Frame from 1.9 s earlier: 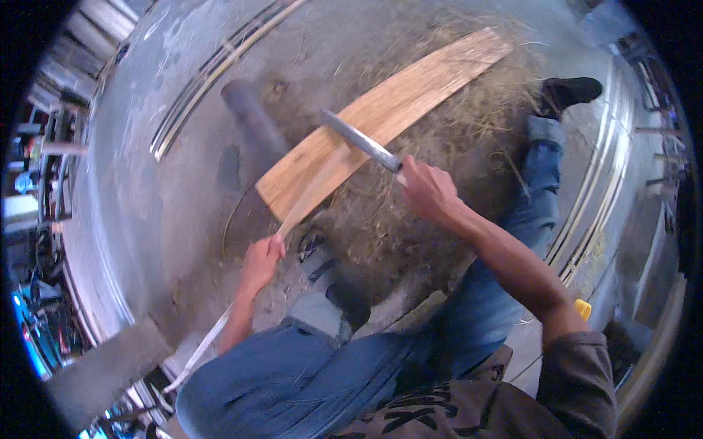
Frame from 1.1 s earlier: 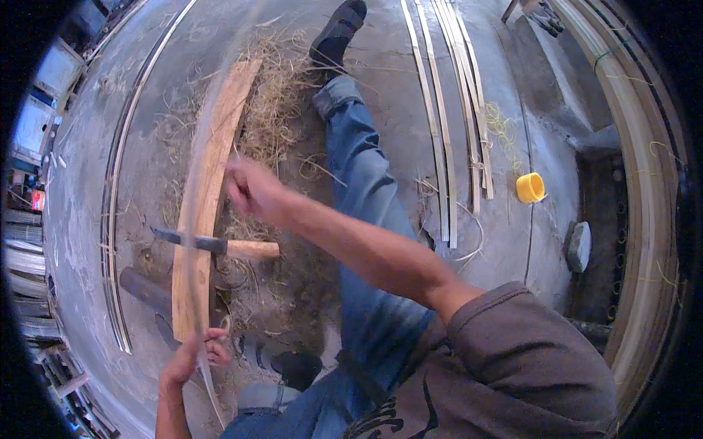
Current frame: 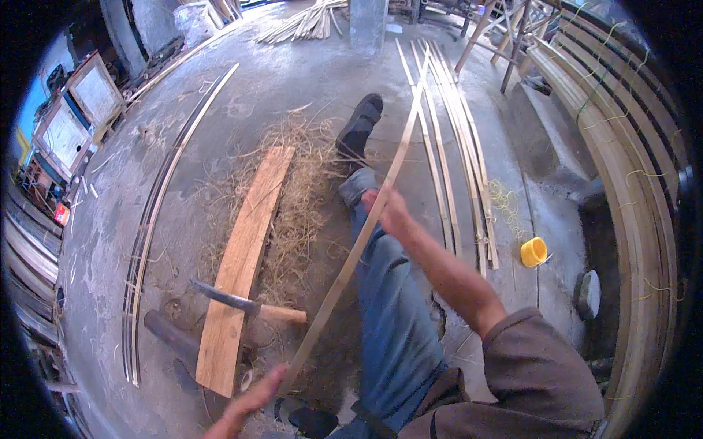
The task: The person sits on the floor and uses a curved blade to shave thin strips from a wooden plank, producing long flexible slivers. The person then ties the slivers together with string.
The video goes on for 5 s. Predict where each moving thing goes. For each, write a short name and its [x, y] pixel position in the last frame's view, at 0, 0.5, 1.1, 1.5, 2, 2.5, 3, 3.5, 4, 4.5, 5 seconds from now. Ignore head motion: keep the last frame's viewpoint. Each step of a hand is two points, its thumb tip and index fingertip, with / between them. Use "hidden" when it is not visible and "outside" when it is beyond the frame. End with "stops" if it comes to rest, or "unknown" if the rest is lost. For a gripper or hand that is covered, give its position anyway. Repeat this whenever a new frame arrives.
long flat bamboo strip: [371, 222] [408, 196] [447, 205] [443, 226] [441, 232] [434, 231] [437, 242] [442, 246] [443, 248] [439, 254] [439, 247]
bunch of long bamboo strips: [436, 157] [436, 157] [447, 211] [444, 227] [450, 229] [441, 229] [442, 242] [445, 246] [442, 249] [434, 259] [435, 252]
thin pale tying string: [479, 287] [479, 287] [479, 287] [479, 287] [479, 287] [469, 286] [453, 283] stops
left hand: [277, 372]/[291, 374] [369, 333]/[370, 331] [376, 326]/[377, 321] [383, 336]/[384, 334] [434, 283]/[418, 277] [438, 287]/[438, 284] [440, 284]/[437, 279] [443, 290]/[439, 264] [445, 282]/[429, 272] [446, 279]/[444, 281] [445, 280]/[444, 282]
right hand: [384, 185]/[375, 189] [377, 301]/[360, 300] [443, 279]/[440, 287] [444, 295]/[456, 293] [439, 305]/[439, 304] [472, 296]/[474, 295] [449, 287]/[445, 287] [456, 264]/[453, 284] [461, 287]/[453, 284] [451, 357]/[445, 350] [452, 351]/[447, 350]

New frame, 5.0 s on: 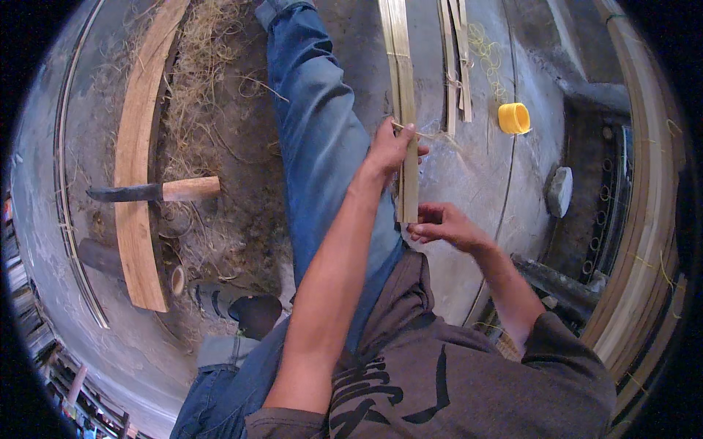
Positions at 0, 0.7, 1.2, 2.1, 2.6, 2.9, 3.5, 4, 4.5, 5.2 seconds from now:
long flat bamboo strip: [405, 79] [398, 72] [408, 68] [393, 56] [395, 47] [397, 48] [394, 57] [405, 63] [405, 63] [397, 63]
bunch of long bamboo strips: [402, 79] [396, 72] [405, 68] [391, 56] [392, 47] [394, 48] [391, 57] [402, 63] [403, 63] [394, 63]
thin pale tying string: [424, 135] [429, 125] [421, 135] [406, 120] [411, 134] [411, 132] [411, 125] [421, 132] [421, 137] [411, 152]
left hand: [411, 125]/[410, 128] [403, 120]/[409, 130] [418, 124]/[419, 139] [408, 126]/[410, 136] [407, 121]/[408, 136] [407, 118]/[409, 134] [406, 124]/[408, 135] [412, 125]/[407, 130] stops
right hand: [415, 226]/[408, 221] [457, 127]/[457, 130] [434, 148]/[439, 149] [417, 92]/[415, 102] [424, 156]/[429, 155] [426, 158]/[432, 154] [420, 111]/[429, 125] [426, 112]/[429, 114] [422, 148]/[428, 145] [407, 179]/[408, 171]

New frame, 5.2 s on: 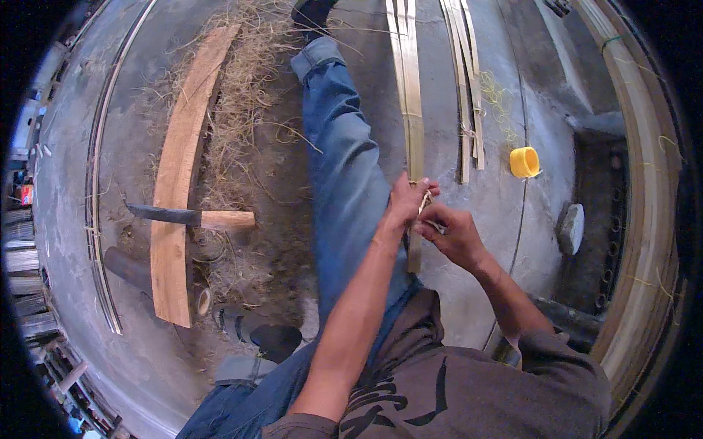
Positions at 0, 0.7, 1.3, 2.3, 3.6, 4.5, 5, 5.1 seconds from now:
thin pale tying string: [425, 201] [424, 186] [435, 186] stops
left hand: [426, 177]/[426, 179] [411, 170]/[429, 171] [432, 176]/[439, 182] [425, 172]/[438, 180] [428, 175]/[438, 183] stops
right hand: [422, 224]/[423, 217] [431, 195]/[433, 190] [440, 194]/[446, 194] [434, 188]/[439, 185] [436, 193]/[437, 185] [438, 188]/[440, 185] [435, 181]/[446, 176] [435, 181]/[446, 176]

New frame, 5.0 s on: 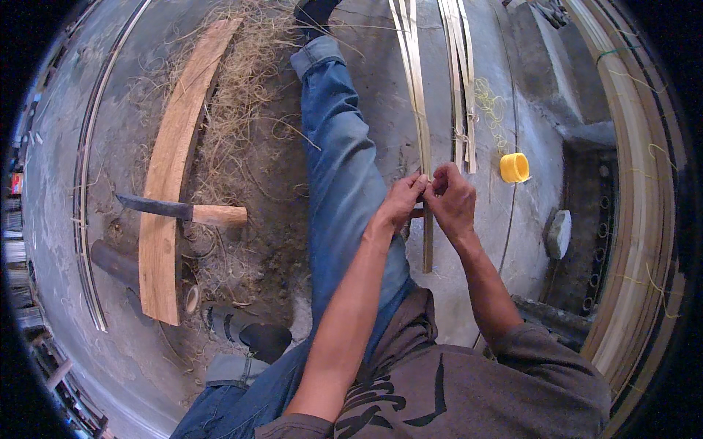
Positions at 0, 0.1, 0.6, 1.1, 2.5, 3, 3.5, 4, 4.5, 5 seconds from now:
long flat bamboo strip: [423, 116] [421, 117] [424, 118] [422, 118] [420, 115] [423, 105] [420, 100] [418, 114] [418, 118] [423, 118]
bunch of long bamboo strips: [421, 116] [419, 117] [421, 118] [420, 118] [417, 115] [420, 105] [417, 99] [416, 114] [416, 117] [421, 118]
left hand: [426, 176]/[434, 180] [426, 177]/[434, 182] [427, 175]/[436, 182] [425, 174]/[434, 182] [417, 175]/[429, 185] [415, 174]/[430, 181] [403, 163]/[409, 164] [411, 172]/[424, 170] [415, 175]/[426, 171] [421, 180]/[426, 165]
right hand: [429, 182]/[440, 177] [430, 181]/[440, 177] [430, 183]/[435, 181] [431, 185]/[434, 180] [431, 193]/[433, 186] [425, 211]/[413, 216] [419, 197]/[411, 207] [427, 200]/[435, 186] [428, 196]/[430, 191] [434, 191]/[436, 186]

